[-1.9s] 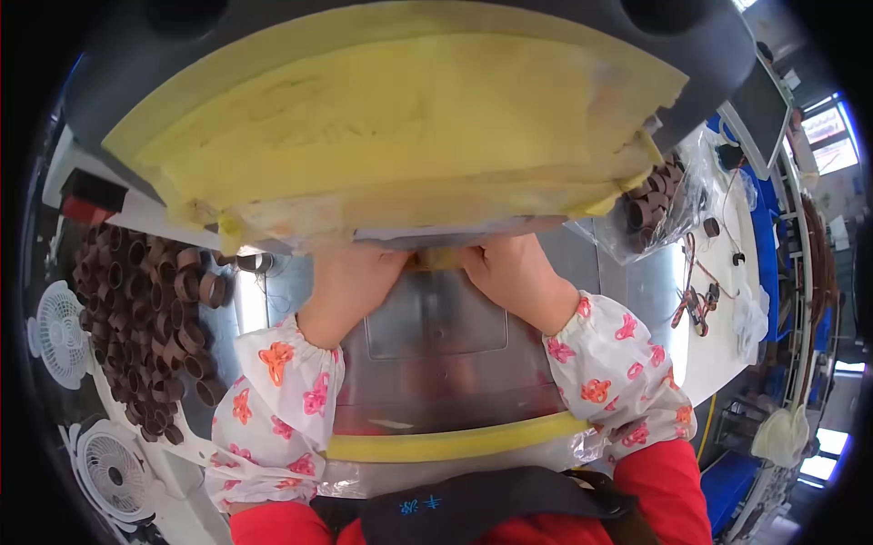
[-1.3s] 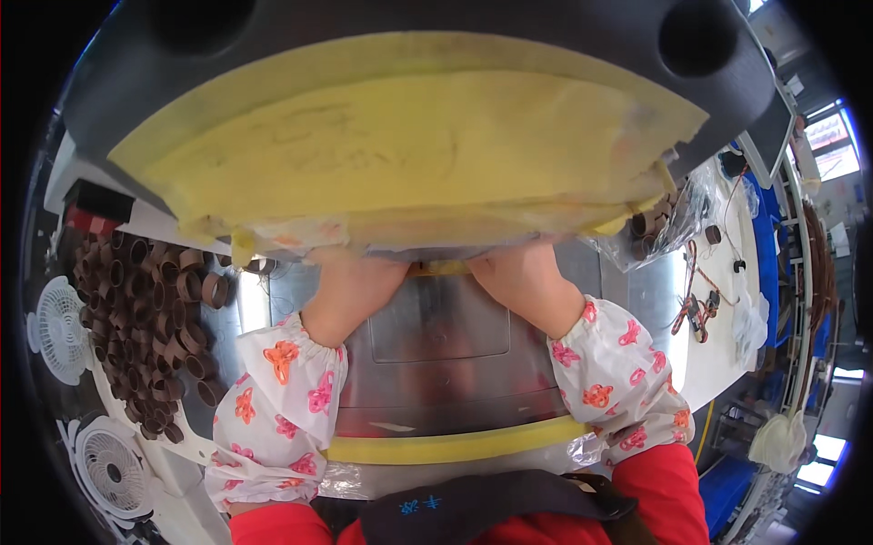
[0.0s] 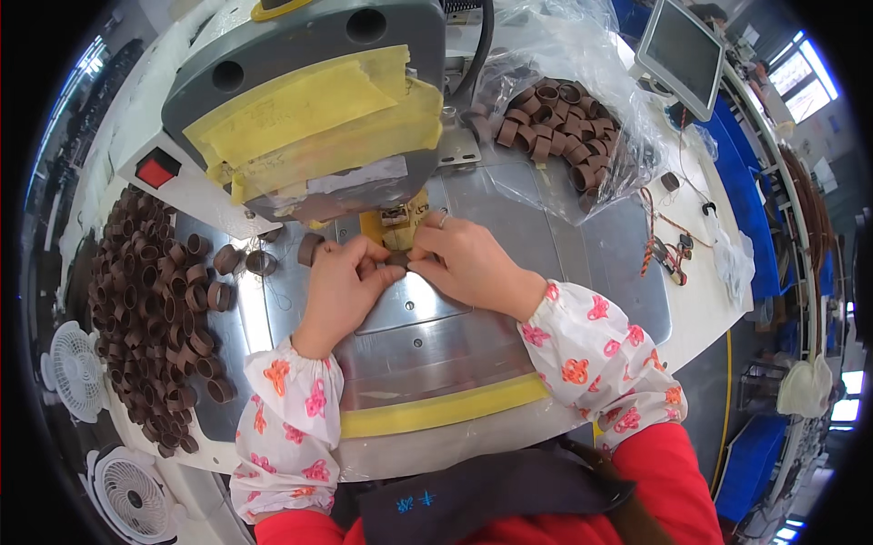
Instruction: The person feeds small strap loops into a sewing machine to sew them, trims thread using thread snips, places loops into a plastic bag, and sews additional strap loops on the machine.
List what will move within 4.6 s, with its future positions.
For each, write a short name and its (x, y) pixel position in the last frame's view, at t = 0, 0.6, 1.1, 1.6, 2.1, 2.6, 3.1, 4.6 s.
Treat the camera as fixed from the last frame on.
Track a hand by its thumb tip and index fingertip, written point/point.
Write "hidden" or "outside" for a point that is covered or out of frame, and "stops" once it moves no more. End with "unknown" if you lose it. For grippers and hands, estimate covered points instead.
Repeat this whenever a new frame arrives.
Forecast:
brown strap loop: (397, 258) (387, 304) (400, 236) hidden hidden hidden (399, 226) hidden
left hand: (400, 274)/(379, 267) (400, 252)/(403, 250) (386, 244)/(380, 246) (375, 241)/(380, 230) (374, 242)/(374, 246) (380, 236)/(380, 233) (389, 228)/(372, 236) (369, 229)/(367, 236)
right hand: (417, 262)/(416, 251) (404, 321)/(395, 319) (419, 233)/(418, 228) (426, 221)/(406, 205) (422, 220)/(425, 217) (419, 219)/(421, 223) (416, 222)/(420, 218) (475, 195)/(472, 183)

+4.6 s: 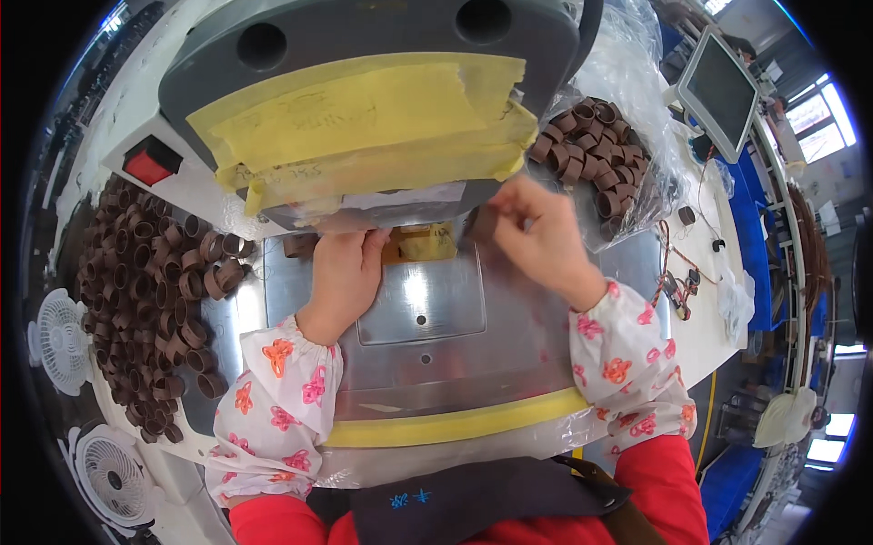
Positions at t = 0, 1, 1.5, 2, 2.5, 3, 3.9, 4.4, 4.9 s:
brown strap loop: (482, 222) (413, 247) hidden hidden hidden (408, 221) (404, 253) hidden hidden
left hand: (383, 232)/(380, 238) (410, 249)/(400, 244) (396, 249)/(402, 232) (396, 246)/(397, 241) (399, 237)/(392, 239) (403, 235)/(385, 232) (390, 254)/(390, 245) (400, 245)/(390, 254) (387, 245)/(391, 236)
right hand: (501, 211)/(498, 198) (438, 250)/(439, 245) (438, 239)/(447, 234) (437, 229)/(440, 221) (432, 229)/(437, 230) (432, 235)/(437, 232) (422, 280)/(413, 263) (440, 236)/(442, 233) (441, 237)/(443, 227)

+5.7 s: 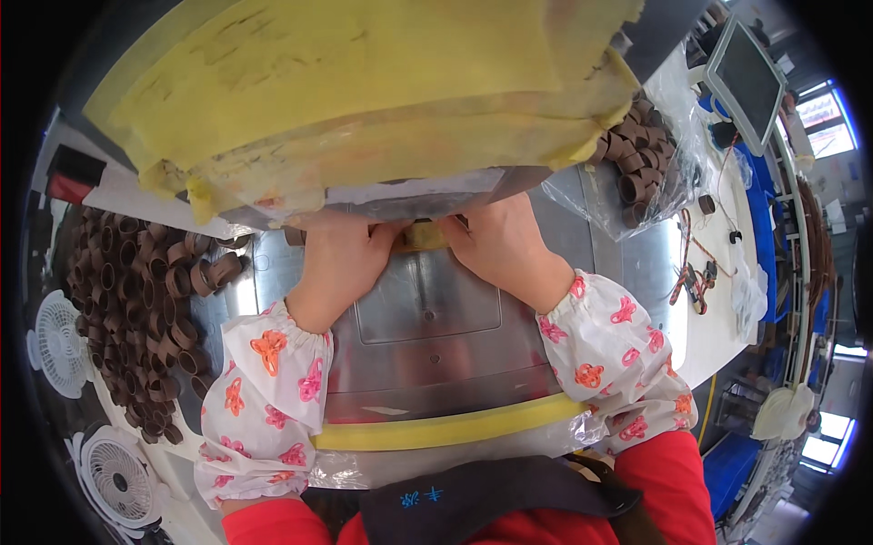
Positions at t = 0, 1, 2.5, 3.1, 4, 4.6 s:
brown strap loop: hidden (295, 279) (300, 241) stops
brown strap loop: hidden hidden (423, 231) (433, 231) (417, 250) hidden
left hand: (398, 220)/(394, 223) (284, 289)/(281, 270) (424, 251)/(412, 227) (416, 244)/(411, 238) (403, 255)/(405, 234) (409, 221)/(404, 220)
right hand: (443, 213)/(446, 213) (318, 286)/(318, 272) (444, 241)/(454, 239) (439, 248)/(443, 221) (427, 271)/(434, 244) (449, 216)/(442, 205)

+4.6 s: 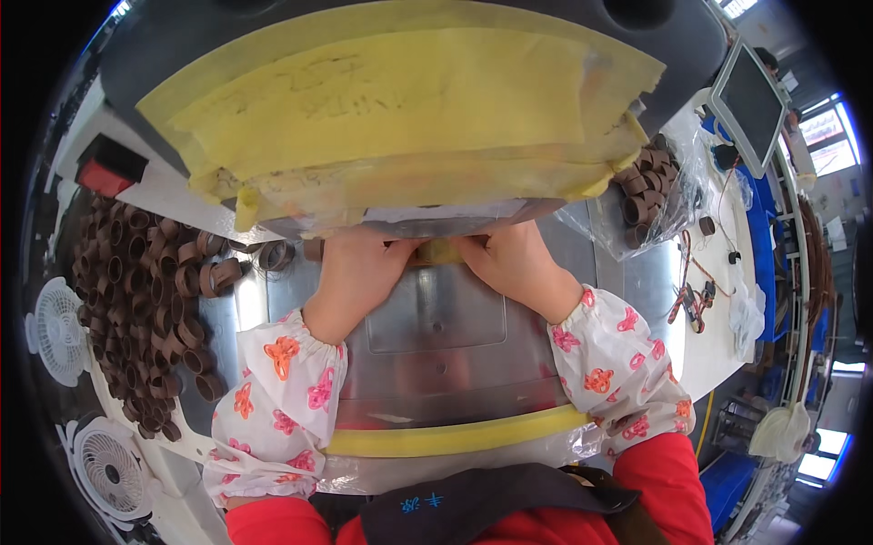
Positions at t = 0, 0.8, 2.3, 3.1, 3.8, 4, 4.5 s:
left hand: (416, 236)/(412, 235) (403, 239)/(405, 223) (429, 269)/(411, 270) (407, 253)/(401, 243) (405, 242)/(407, 224) (403, 242)/(406, 225) (403, 234)/(406, 218)
right hand: (456, 233)/(450, 222) (451, 224)/(457, 222) (434, 251)/(444, 240) (441, 265)/(432, 251) (456, 234)/(442, 212) (456, 232)/(445, 210) (456, 229)/(462, 224)

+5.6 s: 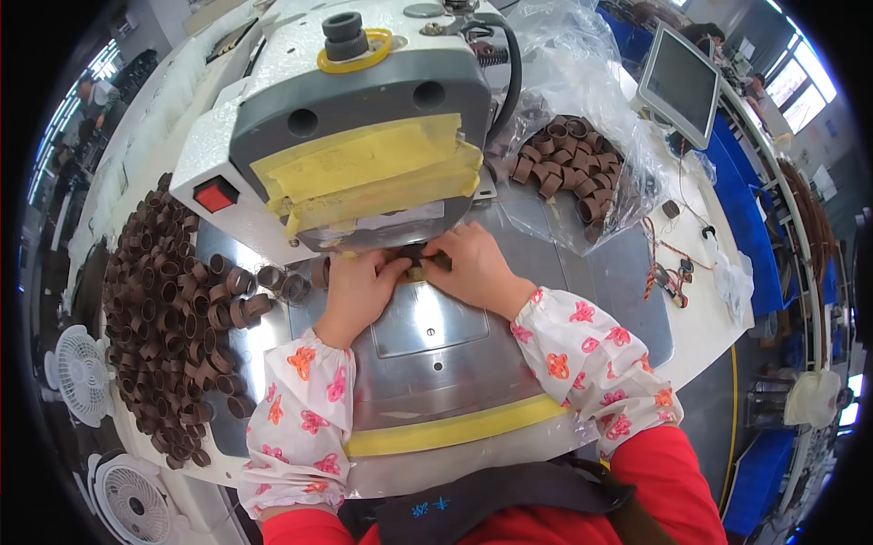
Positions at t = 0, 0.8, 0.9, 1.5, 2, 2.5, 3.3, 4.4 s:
brown strap loop: (415, 253) (330, 276) stops
brown strap loop: hidden hidden (544, 142) (439, 257) (432, 262) (422, 266) hidden hidden
left hand: (403, 264)/(388, 265) (402, 283)/(395, 252) (403, 276)/(396, 248) (401, 261)/(394, 260) (424, 280)/(417, 258) (414, 278)/(407, 263) (412, 266)/(407, 261) (410, 264)/(403, 256)
right hand: (430, 265)/(433, 258) (543, 157)/(540, 150) (550, 144)/(545, 136) (446, 268)/(436, 239) (438, 274)/(433, 245) (440, 280)/(441, 261) (444, 251)/(435, 242) (442, 249)/(445, 251)

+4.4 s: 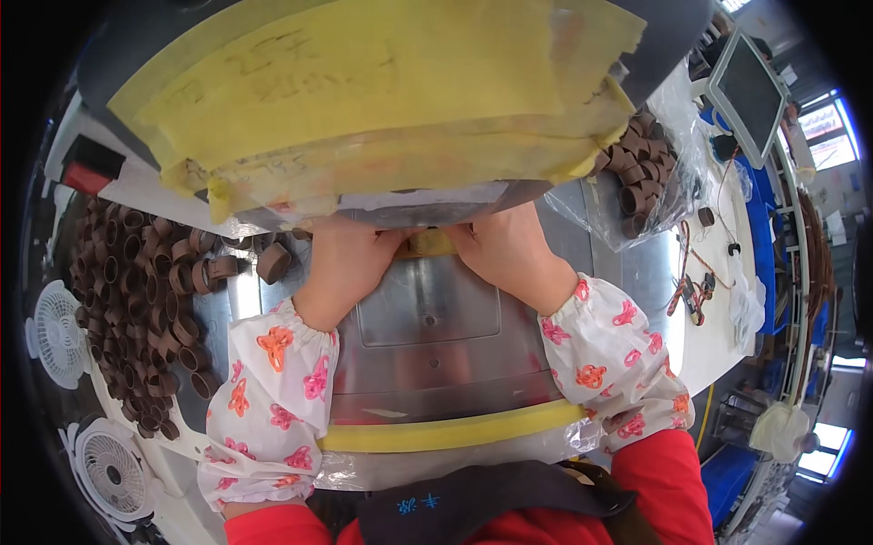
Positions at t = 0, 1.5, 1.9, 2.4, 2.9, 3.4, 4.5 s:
brown strap loop: hidden (414, 240) hidden hidden hidden (416, 223) (301, 258)
left hand: (404, 230)/(397, 217) (395, 245)/(403, 232) (404, 236)/(401, 229) (389, 233)/(396, 217) (393, 237)/(393, 231) (399, 226)/(395, 217) (312, 273)/(305, 239)
right hand: (447, 218)/(451, 221) (434, 271)/(427, 258) (448, 227)/(441, 215) (455, 228)/(436, 205) (450, 225)/(450, 223) (442, 217)/(443, 221) (500, 189)/(505, 183)

